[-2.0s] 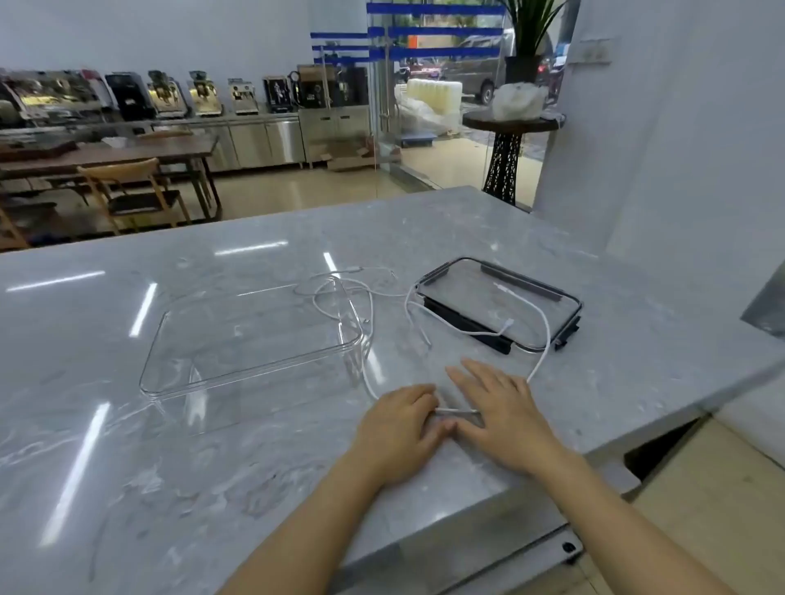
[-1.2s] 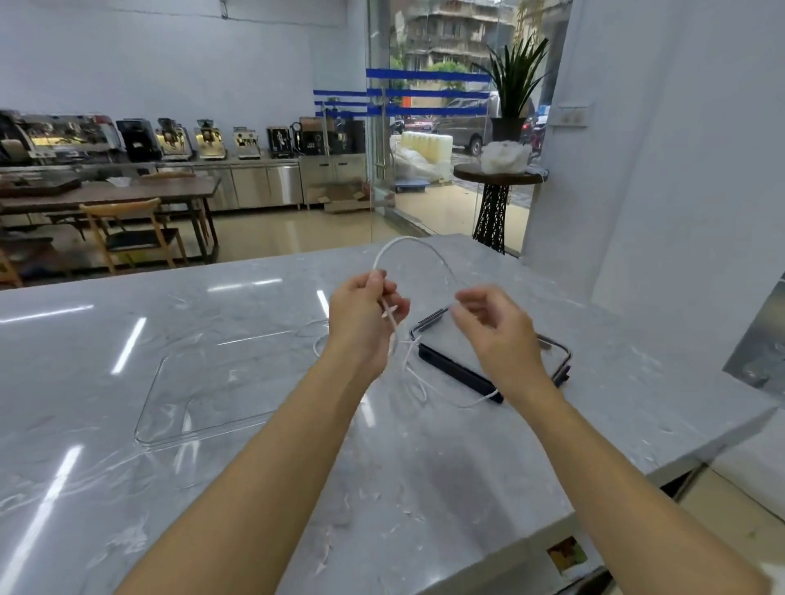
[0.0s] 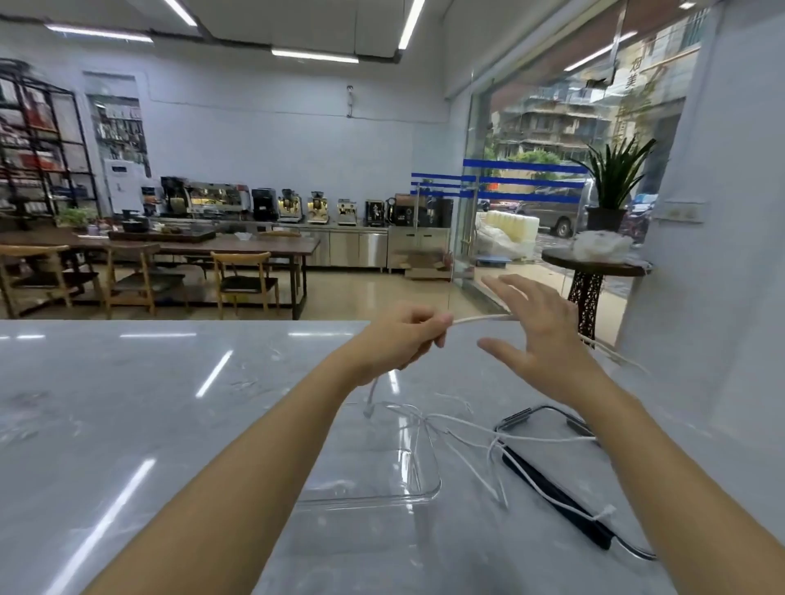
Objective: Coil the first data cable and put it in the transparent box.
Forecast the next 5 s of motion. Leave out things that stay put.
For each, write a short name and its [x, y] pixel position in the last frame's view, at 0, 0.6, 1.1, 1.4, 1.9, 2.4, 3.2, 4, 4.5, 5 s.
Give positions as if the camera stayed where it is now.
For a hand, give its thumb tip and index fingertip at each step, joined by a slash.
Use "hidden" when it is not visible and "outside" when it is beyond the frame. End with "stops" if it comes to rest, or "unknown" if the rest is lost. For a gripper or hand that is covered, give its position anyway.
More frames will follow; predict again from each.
white USB-A data cable: [485, 318] [430, 292] [294, 316] [268, 407] [279, 359] [308, 327] [227, 355] [293, 341] [238, 313] [206, 300]
left hand: [451, 314]/[441, 345] [291, 300]/[282, 331] [224, 291]/[247, 299] [246, 326]/[269, 343] [268, 346]/[266, 371] [280, 347]/[292, 369] [213, 298]/[232, 316] [287, 325]/[291, 352] [206, 299]/[230, 300] [172, 296]/[193, 286]
right hand: [478, 341]/[482, 287] [486, 311]/[495, 300] [391, 362]/[392, 355] [283, 393]/[296, 399] [268, 333]/[296, 343] [349, 288]/[342, 284] [330, 419]/[315, 413] [304, 315]/[319, 318] [330, 316]/[327, 311] [329, 335]/[337, 329]

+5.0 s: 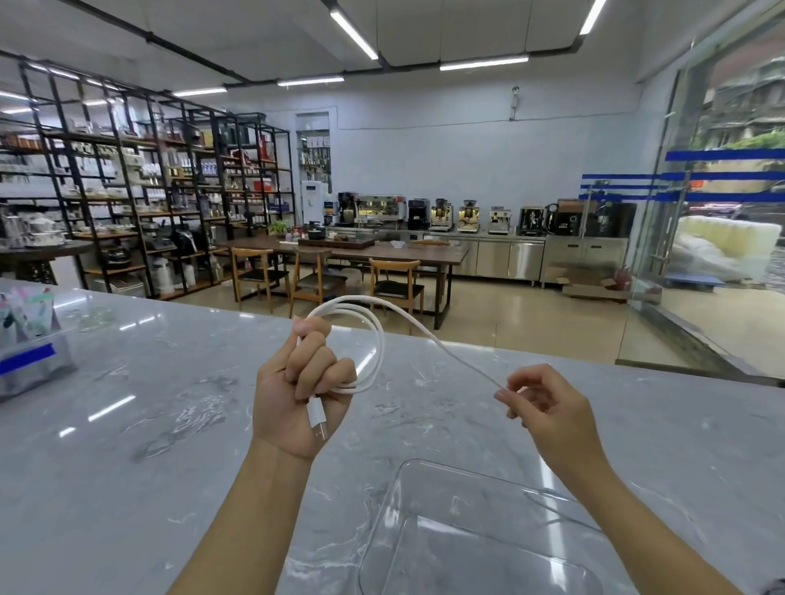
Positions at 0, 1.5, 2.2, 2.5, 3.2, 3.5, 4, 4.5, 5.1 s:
white USB-A data cable: [358, 337] [448, 425] [460, 463] [467, 481] [433, 504] [438, 513] [478, 547] outside outside
left hand: [326, 329]/[345, 326] [433, 367]/[418, 412] [427, 404]/[408, 456] [431, 412]/[413, 480] [402, 424]/[387, 490] [417, 442]/[391, 500] [450, 474]/[467, 540] [478, 570]/outside [464, 556]/[438, 554]
right hand: [494, 392]/[507, 388] [466, 384]/[459, 396] [494, 432]/[492, 435] [468, 469]/[483, 444] [480, 531]/[480, 501] [549, 501]/[566, 539] [503, 502]/[504, 546] [509, 538]/[535, 551] [498, 552]/[526, 574]

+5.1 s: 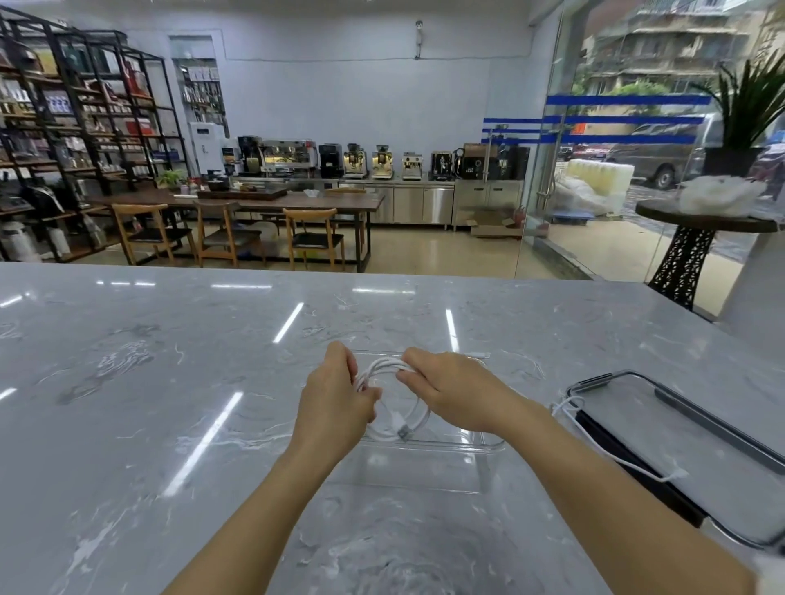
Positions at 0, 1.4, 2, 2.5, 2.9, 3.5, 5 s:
white USB-A data cable: [392, 399] [386, 411] [397, 398] [403, 400] [403, 395] [423, 409] [366, 414]
left hand: [374, 382]/[354, 376] [372, 390]/[376, 395] [388, 384]/[390, 392] [388, 371]/[385, 378] [379, 366]/[390, 378] [408, 402]/[419, 385] [366, 406]/[363, 394]
right hand: [395, 369]/[413, 378] [413, 388]/[394, 355] [412, 375]/[407, 377] [416, 365]/[426, 376] [419, 366]/[421, 378] [415, 392]/[420, 384] [383, 403]/[390, 397]

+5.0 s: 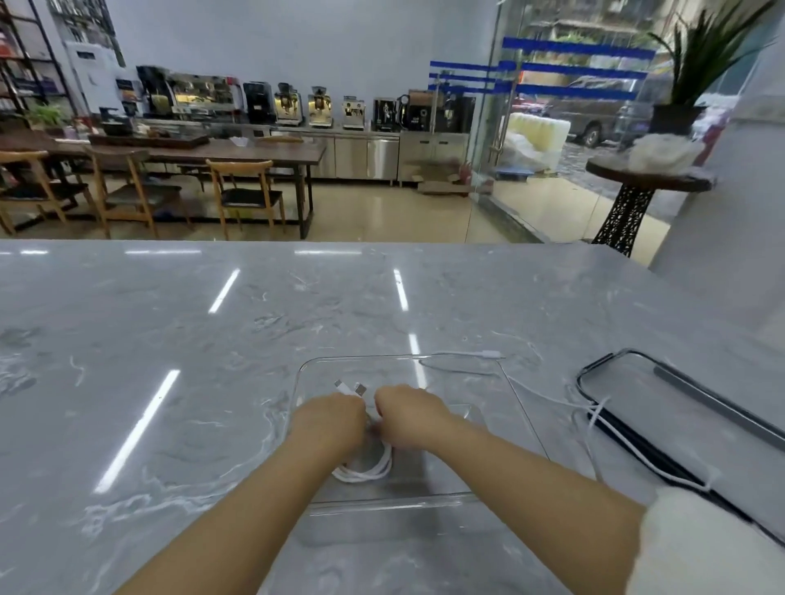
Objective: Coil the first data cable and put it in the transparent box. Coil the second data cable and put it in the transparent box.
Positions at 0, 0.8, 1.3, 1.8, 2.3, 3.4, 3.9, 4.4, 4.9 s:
thin white data cable: [592, 413] [607, 420] [611, 428] [665, 330] [623, 261] [569, 321] [536, 313] [481, 280] [550, 328]
left hand: [355, 426]/[346, 407] [629, 429]/[614, 397] [633, 409]/[632, 410] [684, 274]/[667, 284] [576, 195]/[585, 207] [512, 249]/[531, 277] [497, 281]/[514, 317] [312, 170]/[341, 184] [456, 203]/[471, 236]
right hand: [377, 421]/[382, 409] [614, 409]/[616, 398] [628, 423]/[648, 445] [695, 284]/[688, 303] [742, 236]/[724, 216] [575, 267]/[558, 294] [523, 282]/[524, 290] [546, 366]/[513, 303] [546, 311]/[502, 268]

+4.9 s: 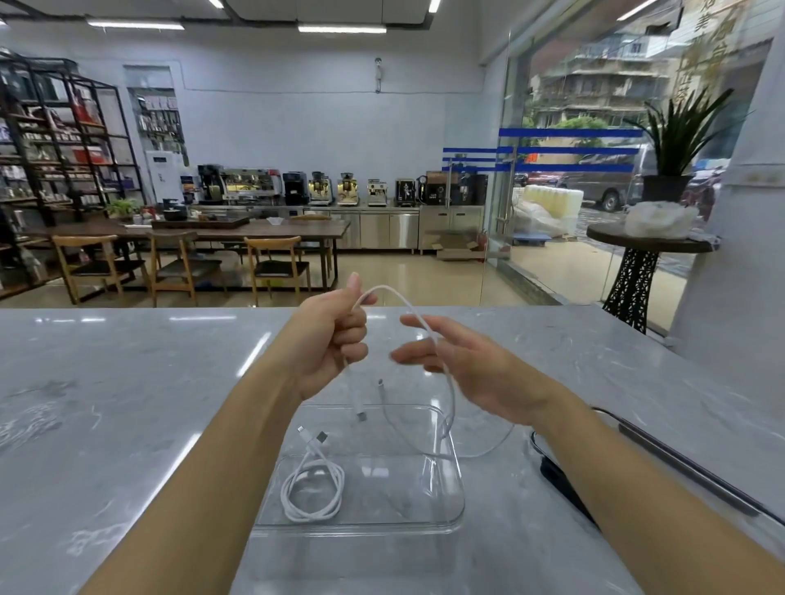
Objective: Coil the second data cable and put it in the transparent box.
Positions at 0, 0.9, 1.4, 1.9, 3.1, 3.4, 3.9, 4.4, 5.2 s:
thin white data cable: [444, 374] [396, 307] [352, 403] [373, 415] [342, 270] [357, 341] [311, 320] [302, 354] [360, 350]
left hand: [361, 277]/[373, 301] [277, 278]/[284, 303] [304, 318]/[335, 333] [380, 382]/[381, 425] [213, 280]/[223, 305] [313, 328]/[314, 357] [251, 301]/[246, 328] [257, 316]/[267, 338] [329, 319]/[318, 356]
right hand: [420, 358]/[398, 325] [433, 338]/[444, 319] [408, 412]/[407, 405] [362, 383]/[361, 393] [494, 265]/[507, 257] [461, 352]/[456, 339] [398, 344]/[406, 336] [394, 422]/[390, 412] [364, 334]/[346, 321]

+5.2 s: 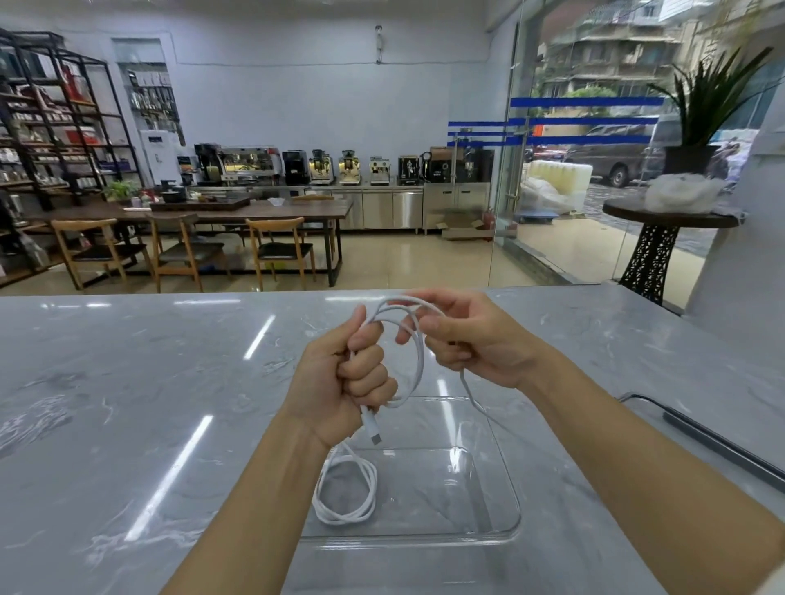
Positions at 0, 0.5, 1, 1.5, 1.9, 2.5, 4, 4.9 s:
thin white data cable: [405, 343] [350, 326] [348, 358] [399, 392] [402, 407] [397, 404] [395, 408] [382, 414]
left hand: [367, 308]/[359, 352] [304, 296]/[291, 346] [319, 310]/[328, 344] [377, 338]/[381, 378] [379, 342]/[364, 394] [375, 369]/[341, 399] [371, 382]/[342, 411] [361, 380]/[328, 403]
right hand: [409, 325]/[385, 310] [445, 342]/[448, 349] [388, 435]/[393, 435] [374, 355]/[382, 342] [375, 357]/[381, 387] [398, 379]/[368, 365] [387, 424]/[361, 397] [445, 399]/[445, 415]

